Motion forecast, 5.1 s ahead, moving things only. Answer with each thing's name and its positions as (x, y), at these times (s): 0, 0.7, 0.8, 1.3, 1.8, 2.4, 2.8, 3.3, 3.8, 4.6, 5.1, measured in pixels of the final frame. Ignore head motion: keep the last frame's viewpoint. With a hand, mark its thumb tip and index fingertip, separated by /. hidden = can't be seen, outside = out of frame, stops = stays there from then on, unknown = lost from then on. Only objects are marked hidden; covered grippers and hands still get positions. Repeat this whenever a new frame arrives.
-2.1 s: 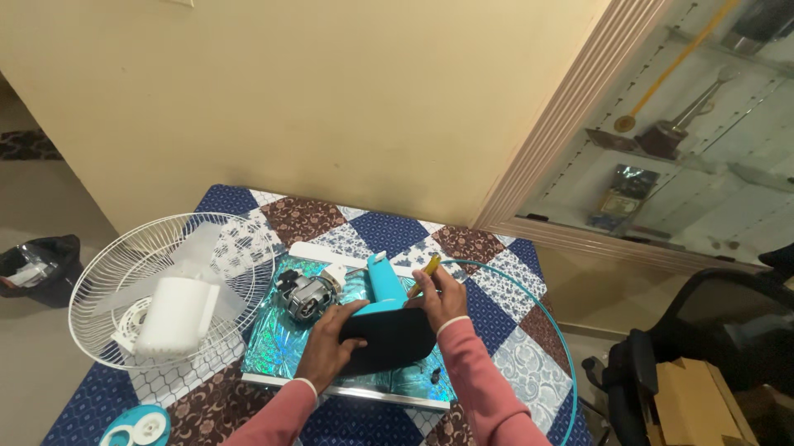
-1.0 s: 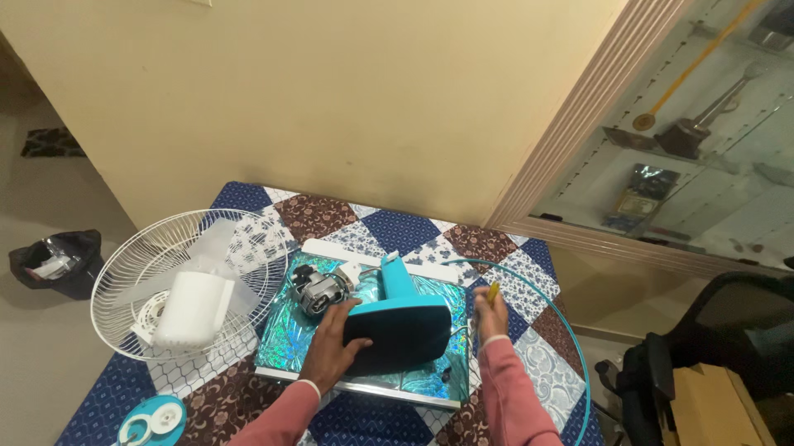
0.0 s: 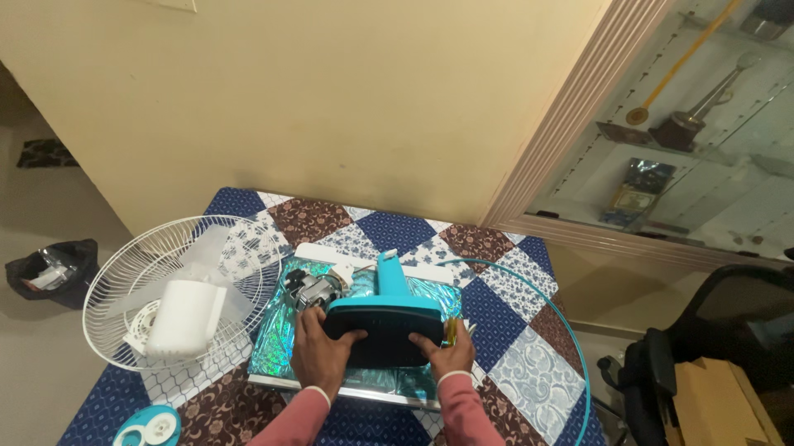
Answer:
black plastic base cover: (385, 336) (384, 347) (383, 351) (367, 355) (351, 364) (326, 390) (300, 392) (224, 400) (204, 435) (222, 436) (258, 427)
teal table fan body: (388, 301) (394, 320) stops
yellow screwdriver: (452, 330) (456, 338) (456, 342) (451, 355) (436, 367) (421, 407) (401, 404) (323, 419) (322, 404) (346, 396) (328, 439)
left hand: (365, 332)/(322, 320) (356, 336)/(325, 326) (352, 340)/(324, 332) (324, 344)/(305, 334) (293, 365)/(278, 353) (249, 441)/(239, 416) outside/(217, 426) outside/(139, 427) (57, 441)/(89, 423) outside outside
right hand: (411, 336)/(443, 333) (425, 339)/(443, 331) (426, 343)/(442, 335) (424, 348)/(438, 339) (420, 353)/(418, 349) (400, 414)/(411, 388) (379, 419)/(399, 381) (296, 435)/(315, 396) (303, 414)/(307, 391) (321, 402)/(329, 384) outside/(319, 441)

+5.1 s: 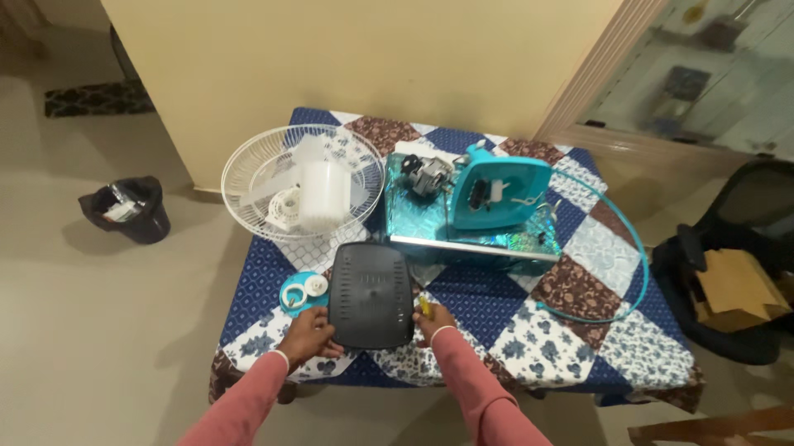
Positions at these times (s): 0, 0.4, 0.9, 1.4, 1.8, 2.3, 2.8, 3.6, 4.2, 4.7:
teal table fan body: (499, 193) (499, 193) (499, 193) (499, 193) (499, 193) (499, 193) (499, 193) (497, 201) (495, 212) (498, 205)
yellow screwdriver: (426, 306) (421, 312) (419, 311) (436, 300) (477, 287) (552, 285) (546, 237) (545, 215) (543, 205) (572, 191)
left hand: (331, 329)/(331, 311) (335, 328)/(340, 315) (334, 328)/(324, 317) (345, 302)/(341, 300) (390, 280)/(385, 279) (462, 273)/(455, 271) (475, 229)/(469, 230) (472, 175)/(474, 166) (471, 179)/(468, 175) (467, 173)/(461, 172)
right hand: (415, 316)/(417, 310) (413, 317)/(413, 309) (409, 317)/(410, 310) (423, 307)/(422, 300) (465, 291)/(462, 286) (538, 283)/(532, 284) (538, 234)/(530, 241) (536, 214)/(531, 219) (541, 219)/(538, 191) (563, 193)/(566, 187)

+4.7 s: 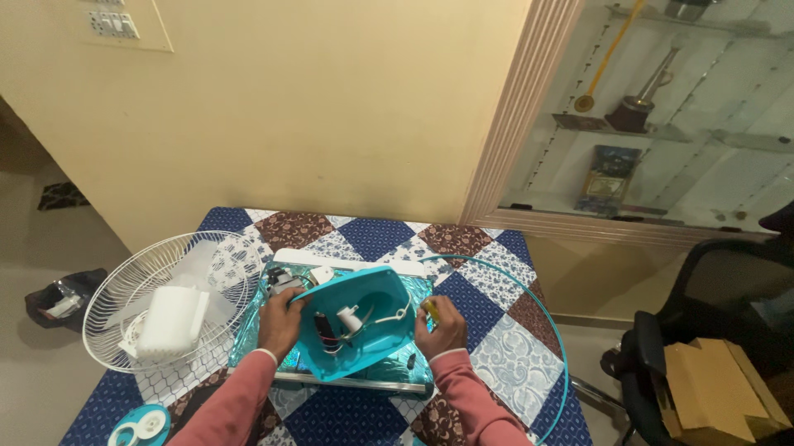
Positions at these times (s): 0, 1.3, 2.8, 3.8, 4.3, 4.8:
teal table fan body: (356, 325) (348, 311) (354, 310) stops
yellow screwdriver: (431, 311) (372, 309) (387, 298) (383, 304) (372, 310) (373, 305)
left hand: (305, 295)/(305, 291) (294, 283)/(298, 277) (314, 284)/(314, 275) (337, 282)/(335, 287) (341, 303)/(327, 297) (341, 305)/(326, 293)
right hand: (421, 313)/(422, 307) (368, 314)/(362, 300) (380, 279)/(373, 290) (376, 307)/(378, 302) (376, 313)/(381, 311) (378, 306)/(386, 308)

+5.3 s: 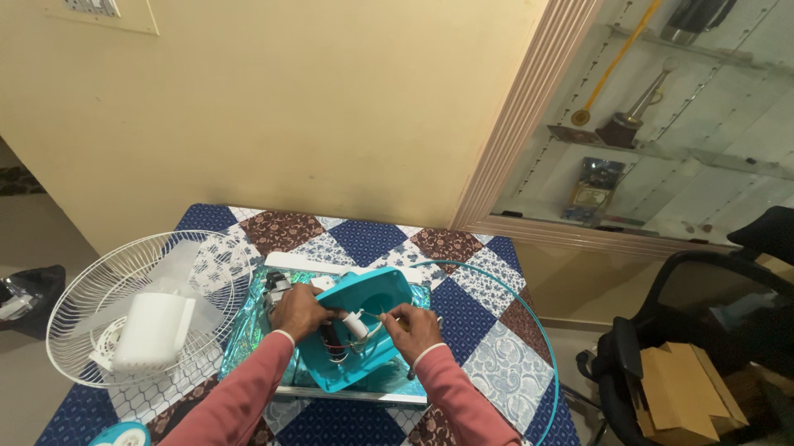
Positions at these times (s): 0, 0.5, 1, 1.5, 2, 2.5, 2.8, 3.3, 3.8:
right hand: (384, 316)/(390, 317) (385, 313)/(388, 323) (385, 313)/(381, 332) (374, 319)/(383, 318) (378, 314)/(384, 314) (385, 308)/(385, 321) (386, 308)/(385, 323) (376, 315)/(385, 316) (383, 322)/(379, 321)

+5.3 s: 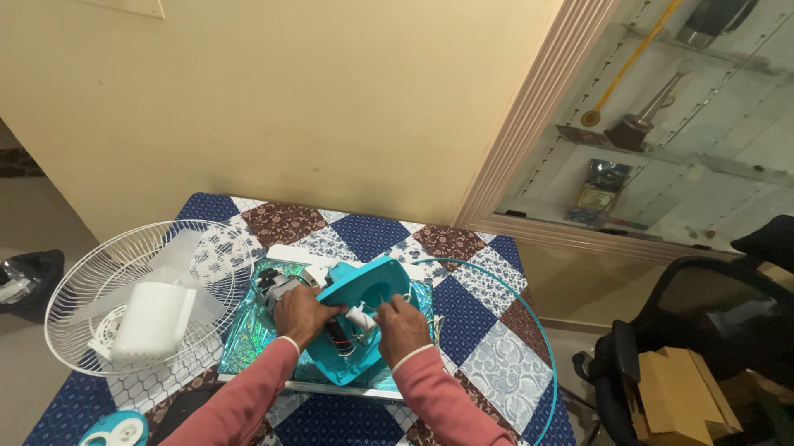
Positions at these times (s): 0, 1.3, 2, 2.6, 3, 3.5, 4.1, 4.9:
yellow screwdriver: (382, 305) (381, 304) (380, 306) (381, 303) (381, 307) (379, 304) (379, 311) (349, 315)
right hand: (379, 319)/(381, 316) (387, 319)/(377, 309) (375, 313)/(379, 314) (382, 325)/(381, 315) (378, 314)/(381, 311) (388, 319)/(376, 312) (365, 310)/(373, 306) (349, 318)/(355, 314)

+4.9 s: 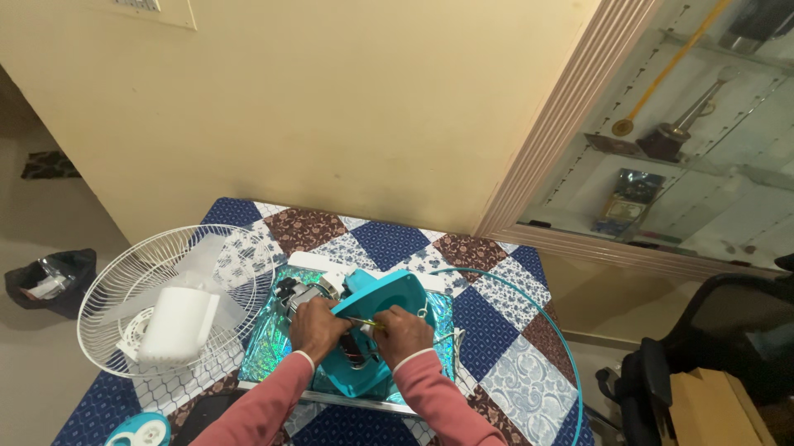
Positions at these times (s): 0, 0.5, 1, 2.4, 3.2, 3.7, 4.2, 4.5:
teal table fan body: (373, 328) (373, 329) (372, 334) (375, 338) (386, 345) (388, 343) (387, 341) (394, 344)
yellow screwdriver: (371, 323) (383, 317) (383, 321) (394, 335) (399, 351) (399, 349) (401, 355) (382, 354)
white cylindrical capacitor: (368, 331) (369, 329) (369, 334) (373, 345) (375, 359) (379, 358) (373, 358) hidden
left hand: (357, 319)/(346, 307) (358, 321)/(346, 314) (357, 324)/(350, 312) (355, 330)/(351, 321) (374, 353)/(352, 327) (371, 364)/(371, 351) (357, 360)/(363, 346) (370, 369)/(373, 357)
right hand: (370, 327)/(377, 323) (379, 320)/(386, 316) (382, 326)/(383, 317) (386, 340)/(392, 333) (391, 356)/(397, 351) (391, 353)/(392, 352) (391, 360)/(394, 355) (374, 361)/(373, 355)

